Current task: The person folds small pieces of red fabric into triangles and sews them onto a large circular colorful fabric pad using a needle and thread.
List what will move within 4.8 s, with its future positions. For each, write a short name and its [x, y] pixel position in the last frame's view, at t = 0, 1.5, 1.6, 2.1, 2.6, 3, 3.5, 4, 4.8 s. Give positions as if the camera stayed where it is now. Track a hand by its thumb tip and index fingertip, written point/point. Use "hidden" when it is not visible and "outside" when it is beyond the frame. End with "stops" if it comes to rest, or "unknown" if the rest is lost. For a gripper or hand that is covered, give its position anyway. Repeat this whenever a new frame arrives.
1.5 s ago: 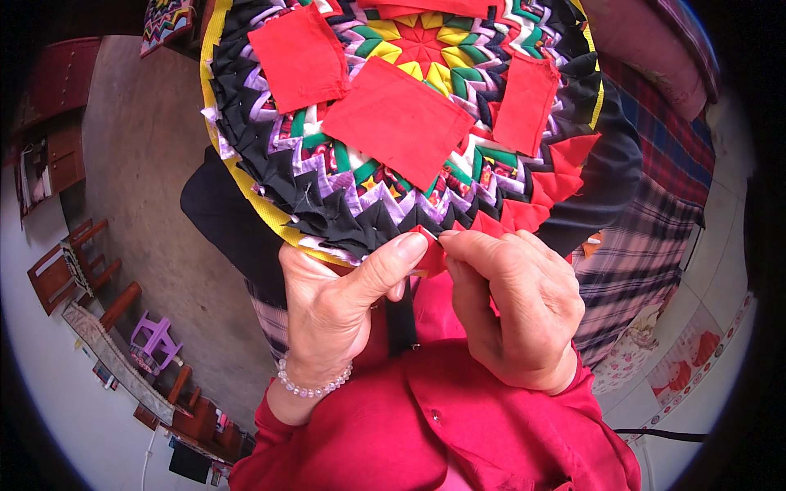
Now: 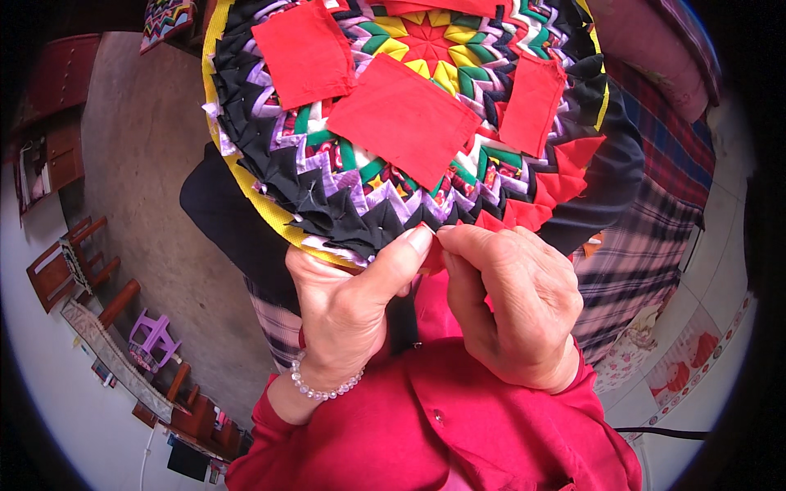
round colorful patchwork pad: [408, 86] [402, 126] [401, 128] [401, 126] [397, 127] [397, 126] [397, 125] [404, 79] [403, 71]
left hand: [422, 229]/[415, 241] [420, 290]/[405, 245] [421, 289]/[402, 242] [417, 282]/[388, 225] [415, 290]/[386, 231] [417, 291]/[379, 221] [415, 281]/[389, 233] [428, 231]/[412, 240] [419, 243]/[409, 231]
right hand: [467, 253]/[459, 240] [434, 273]/[438, 230] [434, 272]/[437, 229] [436, 273]/[436, 223] [435, 270]/[432, 222] [435, 261]/[432, 215] [439, 255]/[437, 212] [610, 226]/[614, 206] [434, 260]/[424, 233]

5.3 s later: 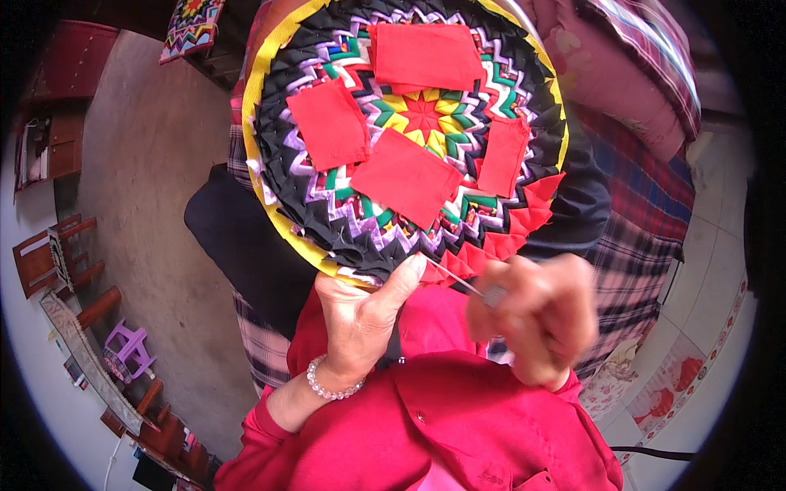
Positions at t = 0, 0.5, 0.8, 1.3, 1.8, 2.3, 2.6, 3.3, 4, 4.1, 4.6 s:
round colorful patchwork pad: [407, 133] [413, 137] [406, 140] [404, 144] [404, 145] [393, 143] [386, 139] [397, 140] [406, 151] [406, 158] [407, 160]
sewing needle with white thread: [461, 281] [532, 335] [425, 265] [426, 262] [425, 262] [418, 256] [420, 247] [440, 252] [442, 266] [453, 274] [433, 285]
left hand: [417, 259]/[410, 267] [413, 265]/[412, 262] [416, 271]/[414, 264] [419, 273]/[410, 259] [419, 273]/[410, 259] [414, 269]/[412, 257] [406, 279]/[412, 257] [412, 263]/[409, 256] [408, 275]/[398, 266] [409, 286]/[406, 281] [410, 291]/[401, 272]
right hand: [508, 315]/[527, 321] [533, 377]/[555, 368] [455, 285]/[444, 271] [459, 282]/[446, 261] [461, 284]/[446, 262] [448, 288]/[435, 254] [443, 275]/[432, 246] [533, 276]/[531, 259] [458, 255]/[429, 234] [459, 256]/[433, 233] [457, 240]/[444, 215]

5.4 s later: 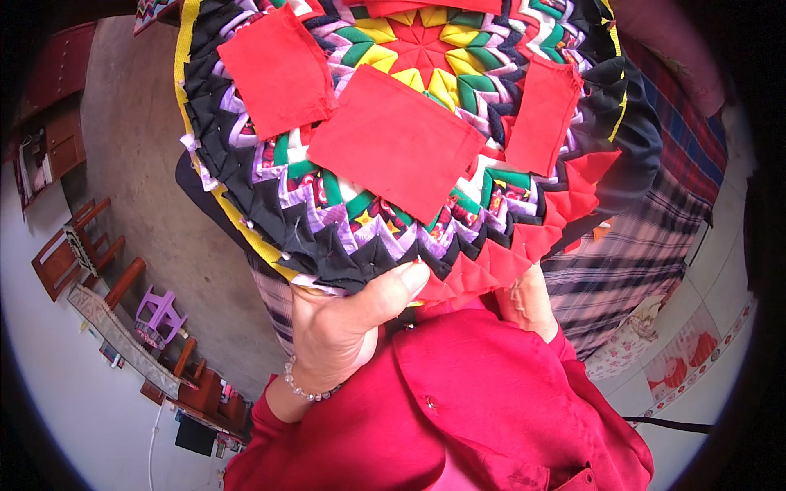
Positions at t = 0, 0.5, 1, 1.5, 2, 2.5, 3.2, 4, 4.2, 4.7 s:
left hand: [419, 273]/[408, 243] [412, 271]/[397, 237] [404, 274]/[377, 209] [410, 281]/[399, 247] [406, 285]/[400, 237] [404, 290]/[399, 243] [400, 296]/[406, 251] [410, 298]/[410, 259] [409, 299]/[410, 270] [408, 294]/[412, 269]
right hand: [488, 194]/[478, 160] [484, 235]/[470, 192] [482, 210]/[473, 173] [464, 252]/[450, 242] [446, 281]/[444, 279] [444, 281]/[445, 282] [447, 285]/[460, 225] [446, 291]/[458, 230] [449, 286]/[460, 228] [445, 288]/[453, 246]

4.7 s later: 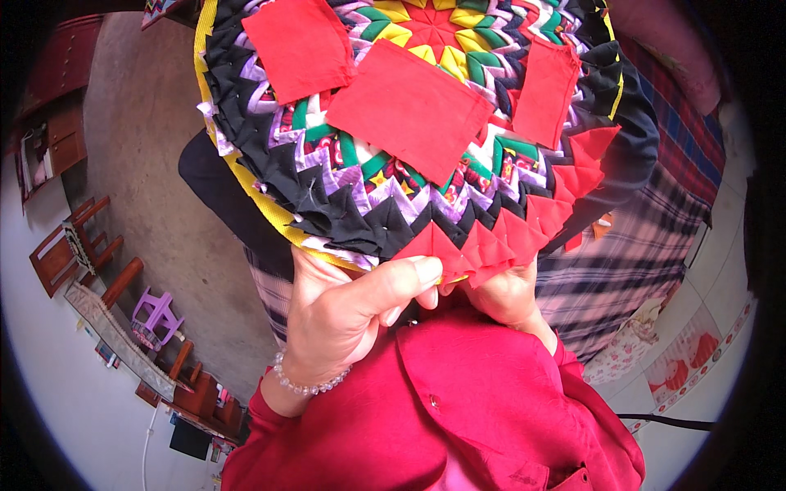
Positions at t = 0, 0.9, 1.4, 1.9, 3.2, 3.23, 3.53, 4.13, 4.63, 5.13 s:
round colorful patchwork pad: [410, 83] [422, 33] [419, 34] [431, 36] [416, 43] [416, 43] [416, 45] [409, 37] [403, 38] [405, 49]
sewing needle with white thread: hidden hidden [483, 254] [546, 336] [453, 213] [453, 213] [453, 212] [448, 208] [443, 239] [444, 247]
left hand: [419, 271]/[422, 247] [448, 214]/[446, 209] [452, 213]/[446, 218] [465, 218]/[448, 211] [446, 229]/[438, 229] [446, 229]/[438, 229] [445, 226]/[441, 228] [442, 212]/[439, 205] [417, 217]/[410, 217] [418, 230]/[413, 227]
right hand: [453, 271]/[461, 228] [465, 211]/[470, 195] [509, 259]/[523, 242] [619, 378]/[612, 380] [490, 241]/[479, 217] [490, 242]/[479, 217] [489, 242]/[478, 218] [464, 236]/[470, 208] [443, 199]/[447, 130] [478, 173]/[442, 141]

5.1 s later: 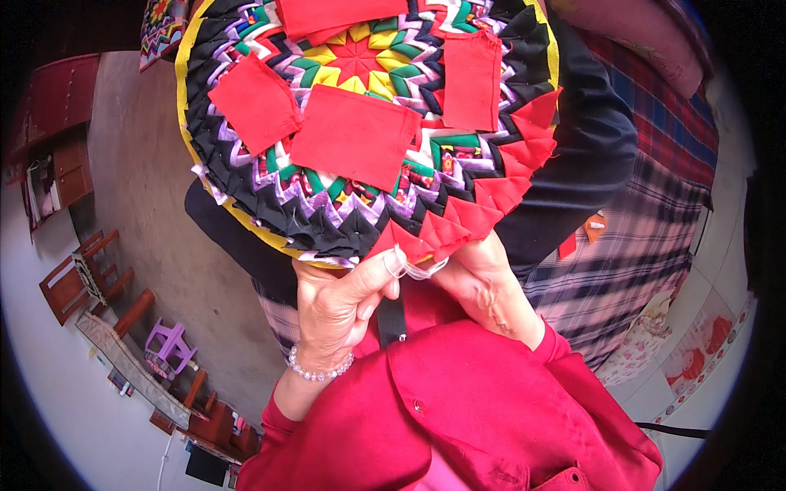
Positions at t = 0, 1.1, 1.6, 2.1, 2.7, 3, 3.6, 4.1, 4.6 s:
round colorful patchwork pad: [366, 93] [367, 89] [362, 75] [351, 64] [352, 68] stops
sewing needle with white thread: [420, 270] hidden hidden [501, 194] [421, 225] [413, 220] [414, 227] [414, 228] [417, 241]
left hand: [392, 257]/[388, 254] [385, 267]/[380, 211] [358, 206]/[376, 199] [377, 192]/[397, 196] [381, 218]/[392, 210] [377, 227]/[394, 216] [387, 222]/[391, 207] [389, 217]/[383, 201] [379, 228]/[394, 229]
right hand: [445, 200]/[412, 172] [521, 184]/[505, 164] [523, 168]/[521, 164] [541, 200]/[535, 188] [447, 244]/[448, 218] [435, 238]/[441, 220] [444, 240]/[437, 230] [436, 243]/[432, 228] [455, 229]/[451, 222]

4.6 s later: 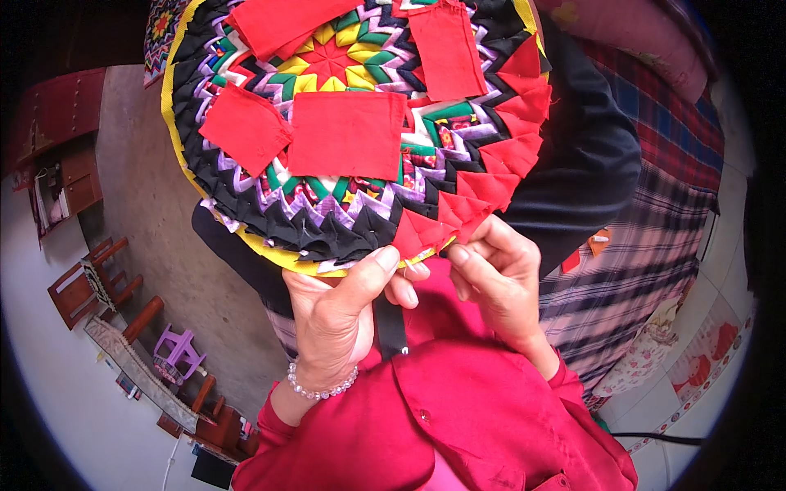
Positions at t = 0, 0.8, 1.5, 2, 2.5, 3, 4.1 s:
round colorful patchwork pad: [352, 98] [344, 107] [345, 108] [349, 97] [333, 79] [328, 68] [328, 68]
sewing needle with white thread: [419, 264] [424, 280] [421, 279] hidden hidden hidden hidden
small red fabric rectangle: [447, 52] [447, 52] [447, 52] [447, 52] [447, 52] [445, 50] [401, 302]
left hand: [381, 253]/[396, 254] [390, 260]/[400, 261] [385, 257]/[399, 263] [392, 252]/[403, 258] [365, 280]/[381, 260] [210, 284]/[217, 264] [294, 297]/[315, 226]
right hand: [457, 250]/[454, 243] [433, 259]/[430, 260] [427, 261]/[421, 254] [536, 218]/[528, 200] [548, 144]/[553, 131] [481, 61]/[505, 56] [433, 301]/[437, 283]

